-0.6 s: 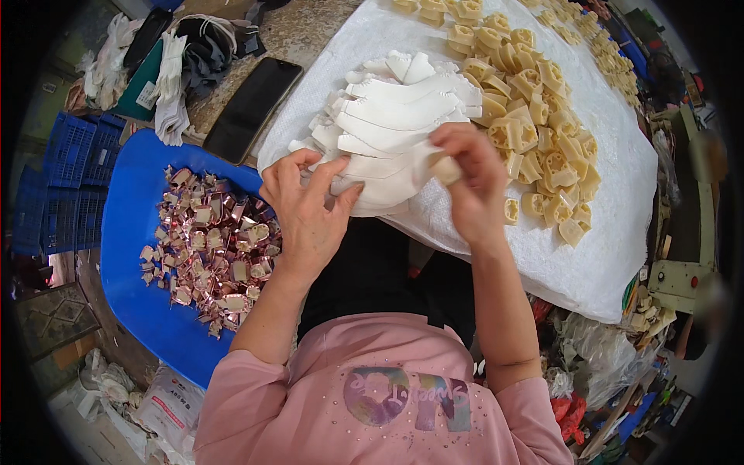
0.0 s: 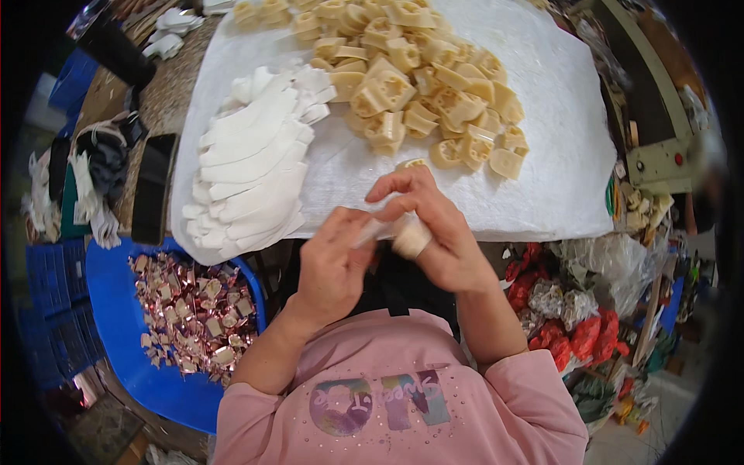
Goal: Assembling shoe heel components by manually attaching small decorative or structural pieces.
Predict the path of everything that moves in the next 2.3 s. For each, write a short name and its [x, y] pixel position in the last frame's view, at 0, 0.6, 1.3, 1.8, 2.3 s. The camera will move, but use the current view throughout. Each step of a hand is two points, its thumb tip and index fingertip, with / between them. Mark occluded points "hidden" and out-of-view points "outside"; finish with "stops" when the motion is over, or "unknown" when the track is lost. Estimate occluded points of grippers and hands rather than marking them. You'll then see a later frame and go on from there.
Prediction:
curved white strip: [374, 230] [344, 200] [362, 210] [364, 219] [359, 220]
beige plastic shoe heel: [412, 167] [461, 190] [407, 233] [393, 238] [387, 226]
left hand: [376, 243]/[375, 216] [331, 203]/[351, 184] [351, 216]/[375, 195] [357, 231]/[385, 209] [348, 230]/[360, 210]
right hand: [393, 233]/[388, 211] [455, 217]/[447, 184] [412, 241]/[429, 217] [404, 238]/[408, 227] [402, 241]/[402, 228]

